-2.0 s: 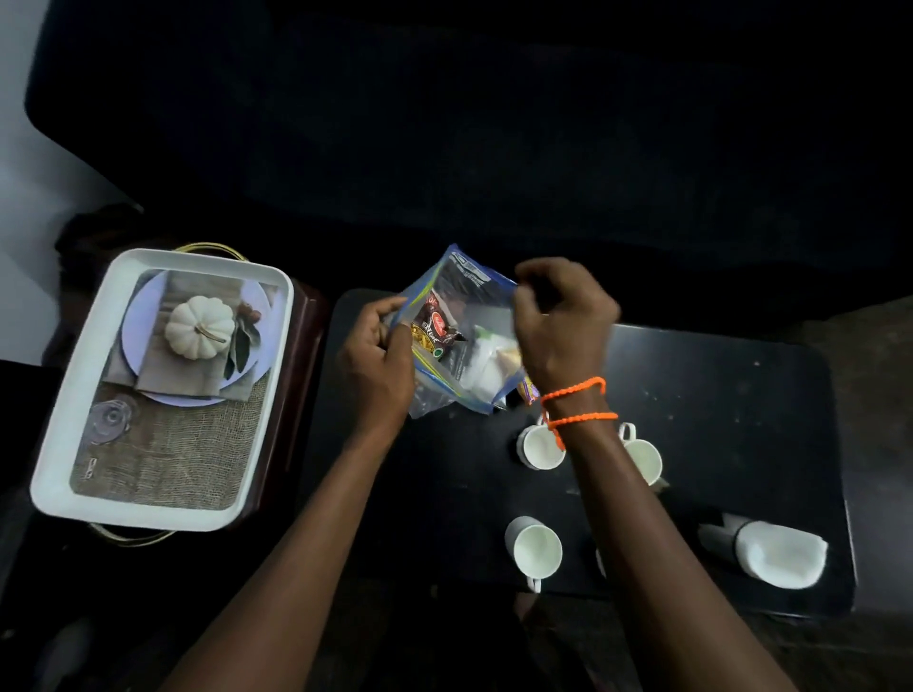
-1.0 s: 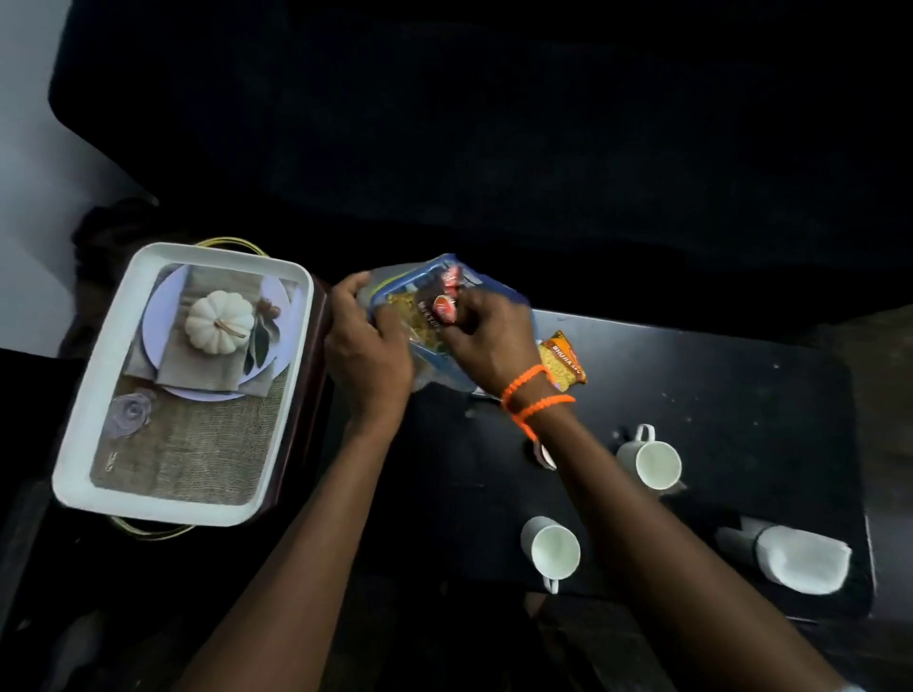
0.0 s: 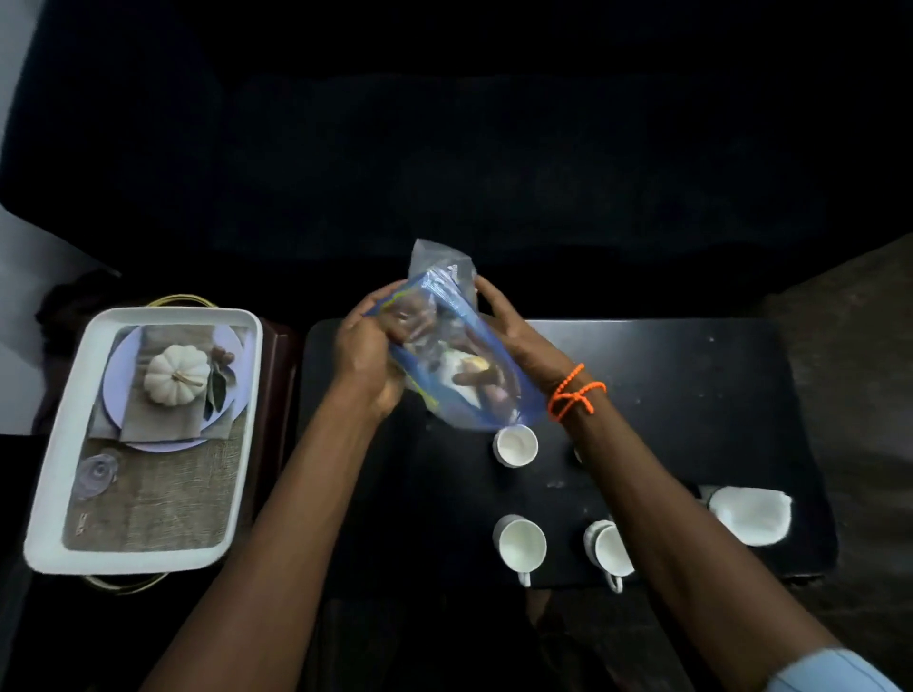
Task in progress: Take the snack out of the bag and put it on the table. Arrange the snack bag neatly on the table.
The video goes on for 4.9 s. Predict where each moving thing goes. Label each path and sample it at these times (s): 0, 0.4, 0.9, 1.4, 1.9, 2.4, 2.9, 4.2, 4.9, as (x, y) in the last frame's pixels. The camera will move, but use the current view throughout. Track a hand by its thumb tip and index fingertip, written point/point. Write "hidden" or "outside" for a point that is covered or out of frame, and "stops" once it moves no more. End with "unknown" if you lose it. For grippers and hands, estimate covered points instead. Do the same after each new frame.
clear zip bag with blue seal: (454, 342) (543, 281) (585, 326) outside outside hidden hidden hidden hidden
dark brown mixture snack packet: (497, 362) (540, 372) (540, 372) (540, 372) (540, 372) (540, 372) (540, 372) (600, 359) (621, 374)
left hand: (412, 336)/(420, 296) (473, 288)/(462, 267) (560, 295)/(560, 279) outside outside (854, 413)/(849, 429) (691, 343)/(689, 363) (581, 357)/(572, 323) (623, 368)/(615, 334)
right hand: (458, 334)/(461, 286) (546, 299)/(546, 280) (677, 367)/(652, 352) outside/(912, 427) outside outside (784, 370)/(797, 355) (621, 344)/(640, 334) (638, 371)/(645, 352)

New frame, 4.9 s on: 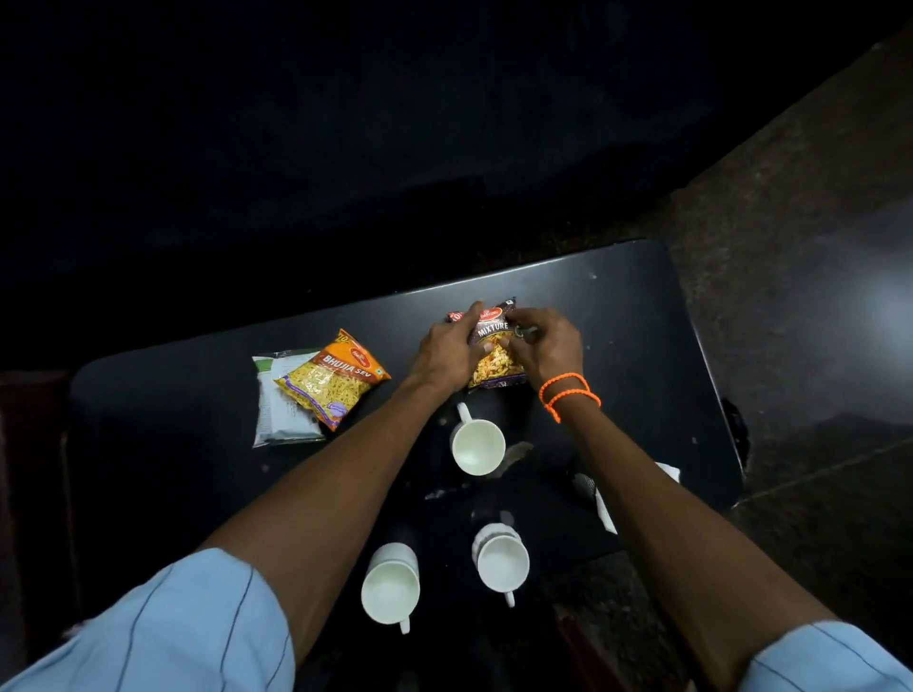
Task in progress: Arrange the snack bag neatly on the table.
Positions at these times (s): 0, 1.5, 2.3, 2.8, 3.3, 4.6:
orange and yellow snack packet: (334, 378) (340, 377) (382, 363) (377, 359) (375, 366) (375, 366)
green snack packet with white back: (285, 399) (285, 399) (285, 399) (288, 414) (262, 393) (287, 395)
left hand: (489, 341)/(476, 297) (318, 364)/(324, 360) (379, 372)/(371, 334) (271, 360)/(257, 340) (242, 385)/(268, 388) (264, 396)/(245, 363)
right hand: (505, 341)/(512, 316) (346, 374)/(356, 380) (400, 374)/(384, 345) (327, 370)/(335, 367) (236, 383)/(261, 380) (289, 406)/(281, 365)

